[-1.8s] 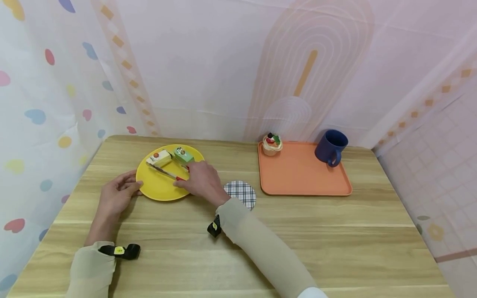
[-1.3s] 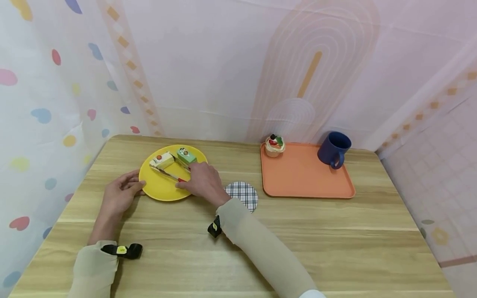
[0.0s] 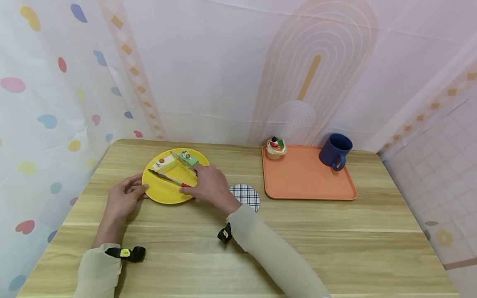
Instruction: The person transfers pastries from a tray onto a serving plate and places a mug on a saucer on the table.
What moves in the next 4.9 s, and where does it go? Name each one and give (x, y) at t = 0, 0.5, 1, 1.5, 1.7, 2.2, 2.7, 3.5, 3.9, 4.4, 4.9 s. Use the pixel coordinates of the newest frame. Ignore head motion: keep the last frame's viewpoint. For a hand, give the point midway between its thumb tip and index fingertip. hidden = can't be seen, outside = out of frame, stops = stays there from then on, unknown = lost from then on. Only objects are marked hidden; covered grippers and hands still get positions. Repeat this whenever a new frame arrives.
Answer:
metal tongs with red handles: (186, 177) (189, 178) (198, 180) (210, 180) (215, 179) (226, 178) (238, 176) (254, 171) (261, 168) (270, 165) (277, 163)
right hand: (177, 182) (180, 186) (189, 189) (197, 186) (201, 183) (211, 181) (222, 179) (239, 175) (247, 170) (254, 167) (262, 165)

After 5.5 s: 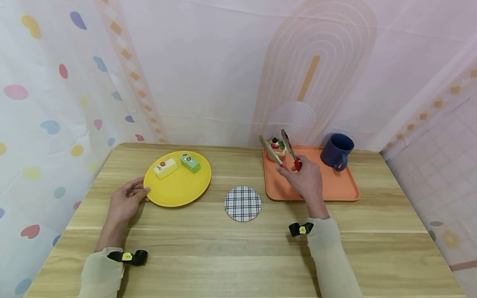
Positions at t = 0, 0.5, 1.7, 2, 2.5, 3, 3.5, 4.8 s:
metal tongs with red handles: (289, 164) (291, 165) (289, 169) (288, 170) (288, 169) (289, 168) (289, 168) (277, 168)
round fruit and cream tart: (277, 149) (277, 149) (277, 149) (277, 149) (277, 148) (279, 147) (278, 146) (265, 147)
right hand: (274, 164) (276, 166) (275, 172) (273, 173) (274, 170) (276, 170) (276, 168) (264, 169)

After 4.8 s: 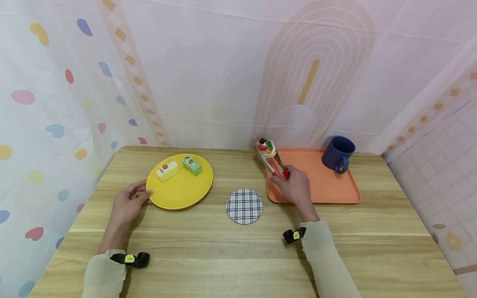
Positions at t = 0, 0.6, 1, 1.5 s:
metal tongs with red handles: (279, 171) (269, 173) (262, 174) (251, 177)
round fruit and cream tart: (266, 149) (254, 151) (246, 152) (232, 154)
right hand: (265, 171) (254, 174) (248, 177) (236, 179)

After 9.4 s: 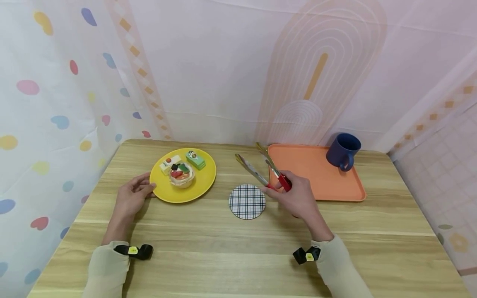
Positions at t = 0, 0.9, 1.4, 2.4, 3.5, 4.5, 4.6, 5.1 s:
metal tongs with red handles: (274, 180) (298, 183) (312, 187) (333, 195) (352, 209) (357, 216) stops
right hand: (258, 182) (282, 186) (294, 186) (315, 195) (334, 207) (341, 218) stops

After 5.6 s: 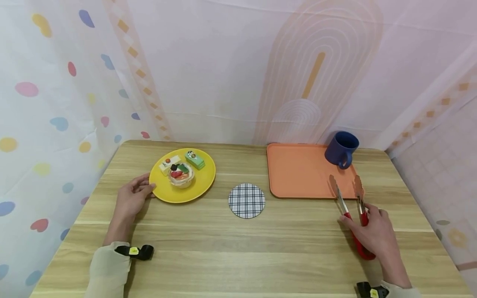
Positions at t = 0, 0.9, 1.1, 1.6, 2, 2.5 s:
left hand: (144, 178) (142, 171) (143, 169) (153, 168) (164, 169) (190, 175)
right hand: (342, 209) (341, 196) (341, 192) (340, 181) (341, 173) (342, 163)

